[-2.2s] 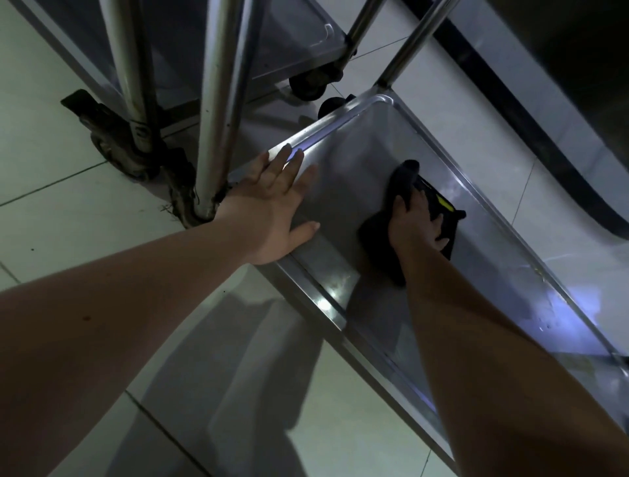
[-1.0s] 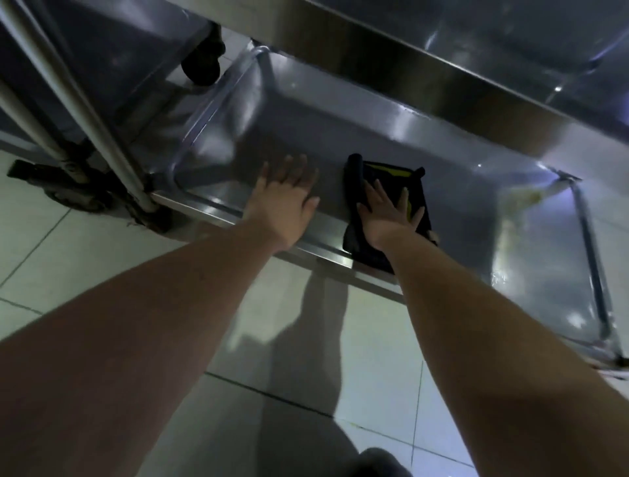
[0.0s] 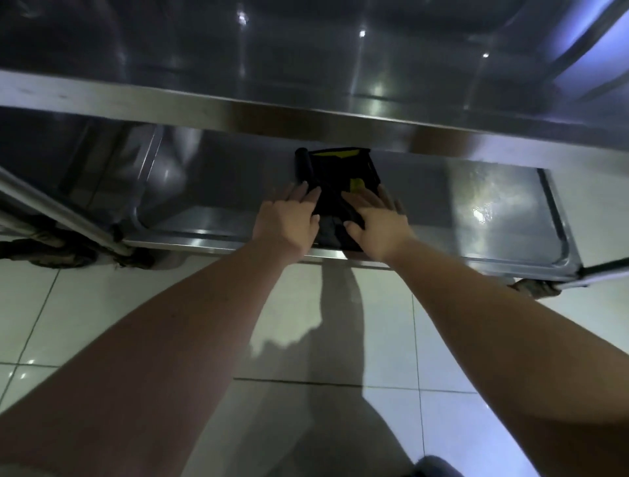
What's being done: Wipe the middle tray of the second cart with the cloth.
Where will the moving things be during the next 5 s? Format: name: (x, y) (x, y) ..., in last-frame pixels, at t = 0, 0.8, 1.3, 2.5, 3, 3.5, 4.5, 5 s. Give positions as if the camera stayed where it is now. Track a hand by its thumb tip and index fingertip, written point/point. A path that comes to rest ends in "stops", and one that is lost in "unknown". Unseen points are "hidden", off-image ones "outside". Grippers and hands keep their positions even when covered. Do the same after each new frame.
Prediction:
dark gray and yellow cloth: (339, 194) (443, 208) (484, 217) (446, 186) (507, 186) (428, 177) (419, 230) (297, 263)
left hand: (314, 209)/(314, 180) (401, 216)/(405, 188) (411, 218)/(407, 194) (395, 200)/(392, 175) (393, 201)/(393, 177) (378, 197)/(375, 169) (378, 218)/(383, 194) (233, 264)/(227, 234)
right hand: (346, 219)/(345, 188) (420, 212)/(424, 185) (469, 226)/(468, 197) (428, 189)/(428, 166) (483, 179)/(489, 158) (416, 180)/(412, 158) (403, 236)/(394, 223) (280, 254)/(282, 235)

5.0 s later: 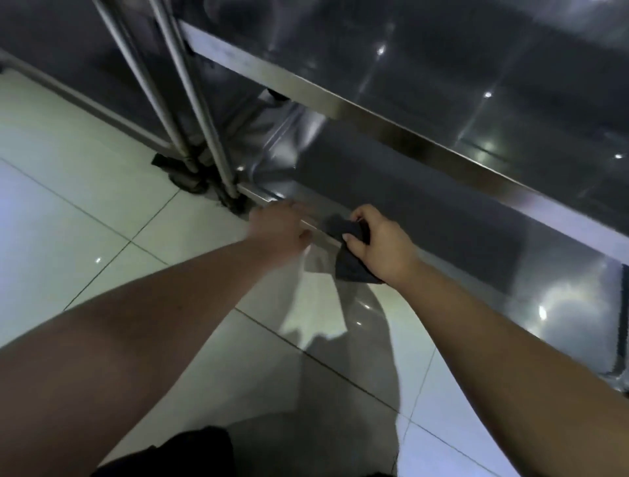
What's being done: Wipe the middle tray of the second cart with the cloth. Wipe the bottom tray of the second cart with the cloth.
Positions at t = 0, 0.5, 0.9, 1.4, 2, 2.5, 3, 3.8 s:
dark gray and yellow cloth: (356, 249) (157, 190) hidden hidden hidden hidden hidden hidden
left hand: (307, 229)/(311, 206) (26, 172)/(47, 156) unknown
right hand: (346, 237)/(353, 223) (114, 163)/(125, 137) unknown

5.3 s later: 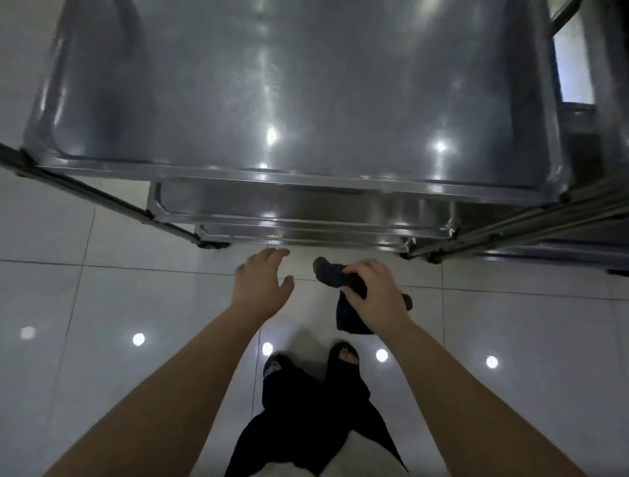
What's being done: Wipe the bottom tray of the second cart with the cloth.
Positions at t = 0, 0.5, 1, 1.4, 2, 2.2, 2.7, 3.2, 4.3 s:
dark gray and yellow cloth: (354, 297) (335, 250) (377, 228) (374, 235) (388, 228) (387, 227) (399, 219) (354, 214) (357, 226)
left hand: (291, 274)/(285, 247) (302, 255)/(299, 238) (307, 238)/(304, 227) (326, 244)/(327, 235) (337, 234)/(337, 221) (337, 234)/(338, 221) (348, 232)/(349, 217) (342, 225)/(337, 211) (301, 234)/(297, 219)
right hand: (345, 291)/(346, 275) (337, 246)/(336, 236) (381, 225)/(384, 217) (367, 235)/(371, 223) (375, 221)/(386, 209) (373, 223)/(383, 210) (391, 213)/(397, 201) (343, 212)/(342, 199) (343, 226)/(349, 212)

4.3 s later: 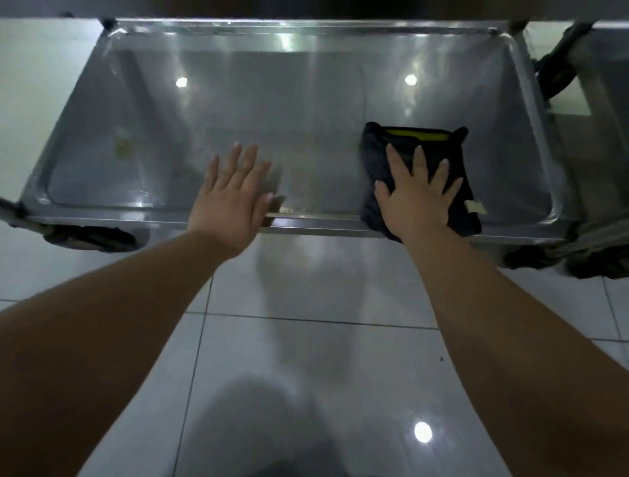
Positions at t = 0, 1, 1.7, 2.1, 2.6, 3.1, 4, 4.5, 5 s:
dark gray and yellow cloth: (418, 180) (363, 172) (260, 161) (259, 162) (263, 159) (232, 165) (99, 137) (72, 171) (281, 177)
left hand: (268, 191)/(261, 159) (239, 169)/(237, 143) (231, 166)/(236, 145) (128, 167)/(125, 142) (116, 171)/(111, 142) (102, 165)/(100, 139) (58, 165)/(16, 128) (20, 143)/(54, 137) (78, 170)/(68, 145)
right hand: (381, 180)/(395, 145) (338, 171)/(342, 143) (232, 175)/(227, 138) (231, 163)/(233, 137) (231, 151)/(241, 126) (208, 163)/(216, 137) (66, 144)/(62, 116) (51, 195)/(41, 164) (259, 182)/(270, 164)

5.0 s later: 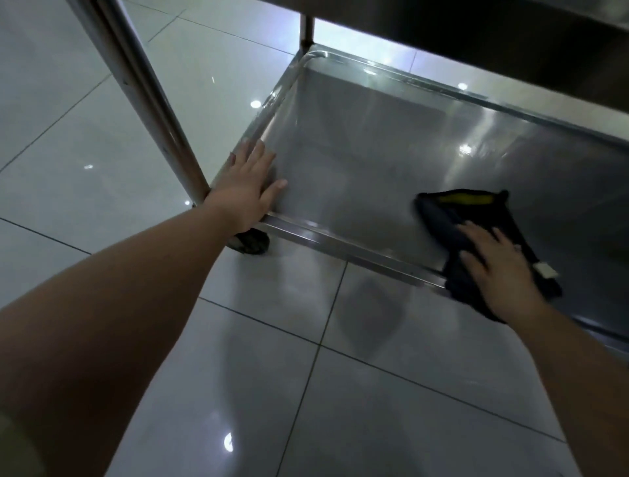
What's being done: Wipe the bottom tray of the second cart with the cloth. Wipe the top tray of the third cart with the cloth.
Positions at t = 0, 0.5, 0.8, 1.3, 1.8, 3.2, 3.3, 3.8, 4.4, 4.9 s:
dark gray and yellow cloth: (482, 248) (437, 247) (598, 310) (487, 299) (556, 430) hidden hidden hidden hidden hidden
left hand: (279, 177)/(270, 149) (369, 230)/(364, 194) (367, 227)/(362, 197) (418, 269)/(416, 250) (356, 342)/(356, 300) unknown
right hand: (462, 247)/(459, 227) (418, 250)/(414, 226) (595, 302)/(589, 284) (478, 275)/(490, 261) (487, 394)/(469, 314) unknown

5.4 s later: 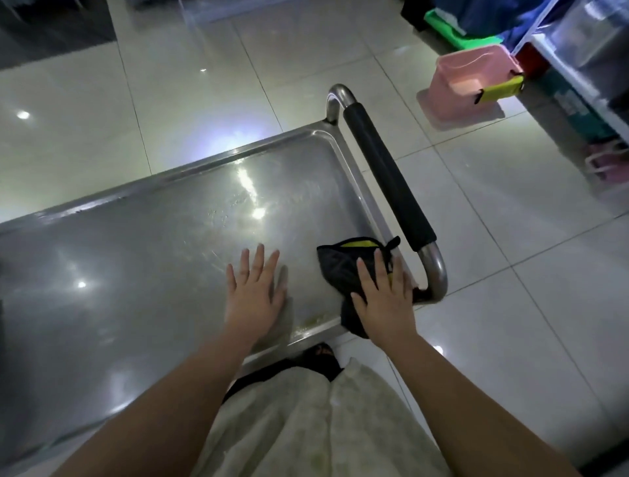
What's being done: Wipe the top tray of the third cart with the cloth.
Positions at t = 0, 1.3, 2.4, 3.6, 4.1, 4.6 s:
dark gray and yellow cloth: (360, 280) (359, 258) (349, 200) (213, 178) (204, 184) (246, 297)
left hand: (284, 279)/(274, 249) (219, 261)/(212, 237) (201, 240)/(196, 218) (205, 230)/(198, 216) (159, 236)/(146, 221) (157, 248)/(144, 230)
right hand: (356, 295)/(364, 264) (334, 259)/(345, 236) (331, 196)/(338, 179) (194, 188)/(183, 170) (182, 191)/(172, 180) (251, 319)/(223, 320)

